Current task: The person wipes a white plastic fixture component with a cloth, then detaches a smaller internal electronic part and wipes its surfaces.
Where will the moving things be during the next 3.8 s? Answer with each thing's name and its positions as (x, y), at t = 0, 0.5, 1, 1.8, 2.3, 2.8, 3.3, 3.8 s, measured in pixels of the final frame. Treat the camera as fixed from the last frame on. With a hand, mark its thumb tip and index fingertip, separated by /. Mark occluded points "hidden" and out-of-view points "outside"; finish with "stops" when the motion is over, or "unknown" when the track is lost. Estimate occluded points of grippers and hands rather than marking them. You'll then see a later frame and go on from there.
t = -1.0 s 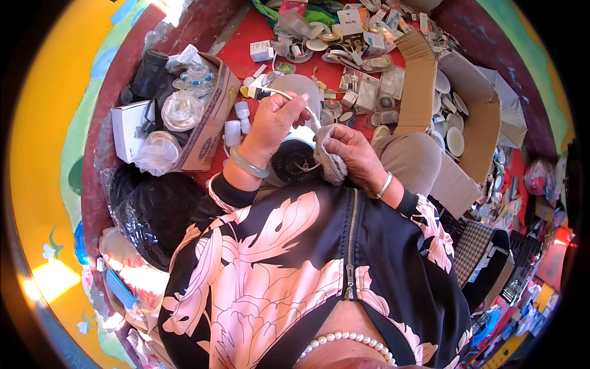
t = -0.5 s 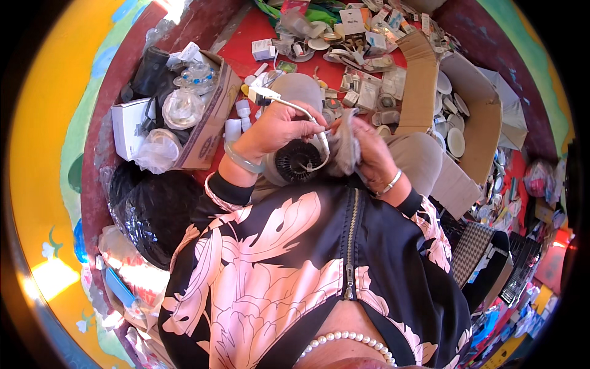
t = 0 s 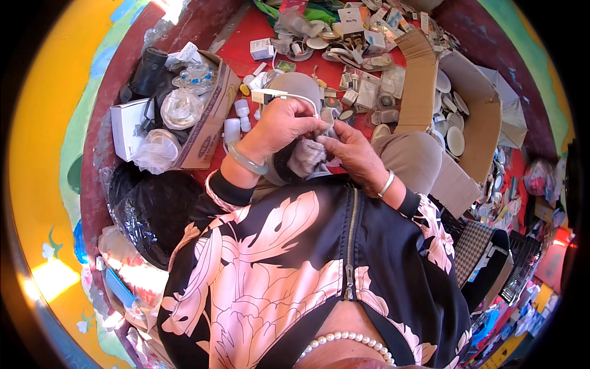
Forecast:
grey wiping cloth: (309, 154) (321, 153) (317, 162) (316, 163) (311, 162) (346, 160) stops
left hand: (322, 123)/(318, 125) (320, 125)/(324, 124) (316, 125)/(321, 124) (301, 128)/(305, 128) (309, 129)/(319, 125) (292, 129)/(304, 135) (290, 129)/(302, 127) (236, 125)/(245, 125)
right hand: (323, 134)/(317, 134) (334, 135)/(321, 132) (324, 165)/(322, 158) (325, 167)/(326, 162) (320, 154)/(316, 146) (374, 147)/(365, 142) (341, 156)/(337, 135) (327, 141)/(322, 139)

